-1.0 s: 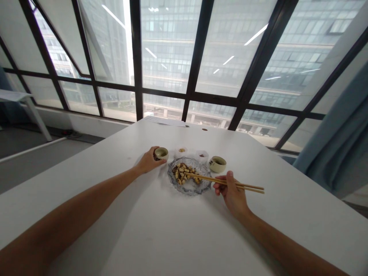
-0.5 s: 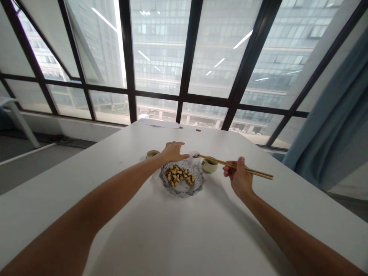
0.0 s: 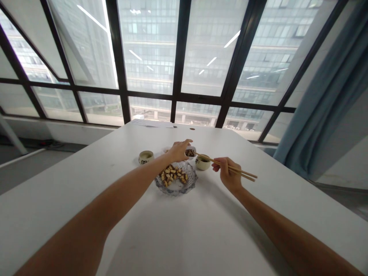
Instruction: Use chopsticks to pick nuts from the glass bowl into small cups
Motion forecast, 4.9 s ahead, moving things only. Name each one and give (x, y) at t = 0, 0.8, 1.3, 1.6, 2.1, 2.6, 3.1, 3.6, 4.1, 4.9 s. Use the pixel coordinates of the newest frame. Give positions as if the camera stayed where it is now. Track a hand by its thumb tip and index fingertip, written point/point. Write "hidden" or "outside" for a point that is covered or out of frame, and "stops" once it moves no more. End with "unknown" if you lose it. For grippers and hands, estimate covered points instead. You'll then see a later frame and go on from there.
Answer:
pair of wooden chopsticks: (227, 166) (211, 167) (208, 165) (209, 164) (207, 166) (211, 158) (206, 160) (209, 158) (220, 152) (220, 154)
left hand: (188, 158)/(193, 142) (183, 153)/(181, 149) (154, 157)/(148, 147) (154, 157)/(146, 148) (154, 157)/(147, 148) (155, 160)/(146, 150) (155, 164)/(149, 150) (154, 160)/(145, 150) (180, 153)/(174, 142) (189, 158)/(192, 142)
right hand: (222, 156)/(214, 161) (197, 160)/(201, 173) (195, 159)/(199, 170) (195, 159)/(202, 171) (194, 164)/(200, 173) (204, 150)/(204, 160) (203, 149)/(203, 159) (206, 147)/(205, 156) (215, 143)/(212, 153) (214, 146)/(212, 154)

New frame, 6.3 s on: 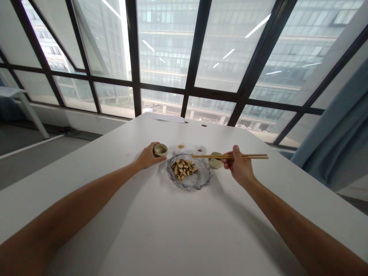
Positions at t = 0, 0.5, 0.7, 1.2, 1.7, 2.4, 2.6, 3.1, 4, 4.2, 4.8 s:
pair of wooden chopsticks: (229, 156) (213, 143) (216, 162) (221, 161) (217, 161) (210, 165) (209, 165) (210, 163) (207, 165) (206, 163) (210, 166)
right hand: (235, 143)/(226, 155) (211, 132)/(205, 143) (210, 148)/(208, 162) (209, 153)/(208, 163) (209, 153)/(208, 165) (199, 159)/(202, 170) (198, 160)/(202, 169) (200, 156)/(202, 166) (195, 158)/(201, 171) (194, 157)/(200, 170) (200, 161)/(203, 171)

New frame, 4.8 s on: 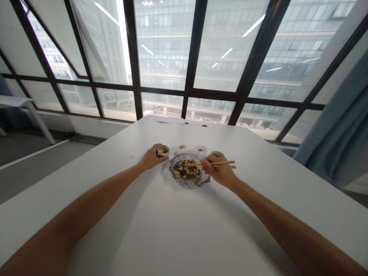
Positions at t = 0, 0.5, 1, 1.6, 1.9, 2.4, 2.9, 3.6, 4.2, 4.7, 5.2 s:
pair of wooden chopsticks: (210, 164) (213, 163) (227, 170) (229, 172) (231, 172) (237, 166) (253, 158) (259, 159) (253, 158) (220, 158) (213, 167)
left hand: (168, 158)/(162, 146) (168, 157)/(162, 145) (168, 157)/(162, 146) (168, 154)/(161, 143) (183, 148)/(177, 138) (186, 150)/(182, 139) (203, 153)/(202, 140) (215, 167)/(216, 153) (198, 150)/(197, 140) (165, 147)/(163, 144) (167, 148)/(163, 146)
right hand: (201, 160)/(203, 169) (207, 155)/(207, 165) (229, 161)/(222, 167) (231, 162)/(223, 168) (233, 163)/(224, 168) (240, 158)/(230, 163) (258, 149)/(247, 155) (261, 147)/(252, 157) (248, 146)/(240, 158) (211, 151)/(211, 161) (201, 163)/(205, 172)

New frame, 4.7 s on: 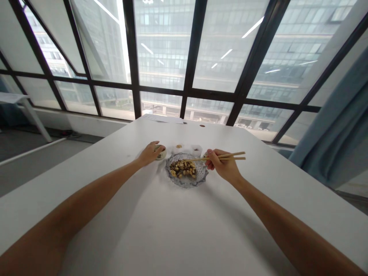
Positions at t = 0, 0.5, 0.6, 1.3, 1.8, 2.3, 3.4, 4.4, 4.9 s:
pair of wooden chopsticks: (214, 158) (208, 166) (210, 165) (207, 166) (211, 165) (211, 165) (209, 165) (210, 164) (219, 155)
left hand: (162, 146)/(160, 143) (163, 147)/(160, 145) (163, 147)/(160, 144) (163, 147)/(160, 145) (163, 147)/(160, 145) (163, 147)/(160, 145) (162, 148)/(160, 145) (162, 148)/(160, 145) (167, 157)/(161, 144)
right hand: (206, 150)/(206, 161) (196, 162)/(200, 172) (199, 159)/(202, 169) (197, 161)/(200, 172) (202, 158)/(203, 171) (201, 158)/(204, 171) (200, 159)/(204, 171) (202, 158)/(205, 170) (216, 144)/(212, 155)

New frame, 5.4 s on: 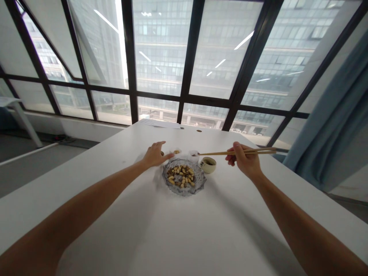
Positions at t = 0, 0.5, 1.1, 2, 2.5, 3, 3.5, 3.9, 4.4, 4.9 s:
pair of wooden chopsticks: (236, 153) (248, 153) (249, 151) (219, 163) (218, 164) (212, 169) (215, 171) (215, 171) (230, 161) (235, 159)
left hand: (174, 155)/(168, 144) (211, 173)/(208, 160) (208, 169)/(205, 156) (159, 155)/(158, 152) (160, 156)/(157, 152) (162, 161)/(157, 150) (163, 164)/(159, 151) (162, 163)/(158, 152) (166, 156)/(161, 146) (197, 159)/(198, 145)
right hand: (233, 142)/(228, 152) (242, 142)/(239, 154) (243, 139)/(238, 152) (209, 155)/(208, 166) (209, 155)/(208, 165) (213, 159)/(209, 168) (217, 161)/(211, 169) (217, 161)/(211, 169) (235, 151)/(226, 158) (236, 150)/(229, 157)

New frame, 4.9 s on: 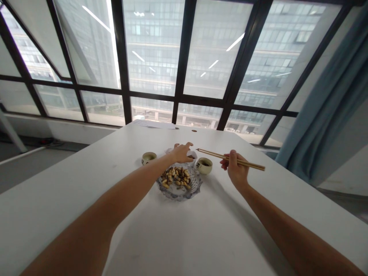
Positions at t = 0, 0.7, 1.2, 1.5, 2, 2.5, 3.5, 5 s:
pair of wooden chopsticks: (231, 159) (228, 161) (216, 167) (218, 169) (217, 169) (220, 162) (215, 163) (199, 173)
left hand: (192, 160)/(193, 146) (185, 158)/(184, 146) (153, 157)/(150, 151) (154, 157)/(151, 152) (154, 158)/(151, 151) (155, 159)/(151, 151) (157, 169)/(156, 153) (158, 167)/(154, 152)
right hand: (232, 149)/(225, 157) (220, 147)/(217, 165) (206, 159)/(206, 171) (205, 162)/(208, 174) (206, 158)/(209, 174) (214, 147)/(214, 163) (218, 149)/(210, 160) (188, 166)/(189, 176)

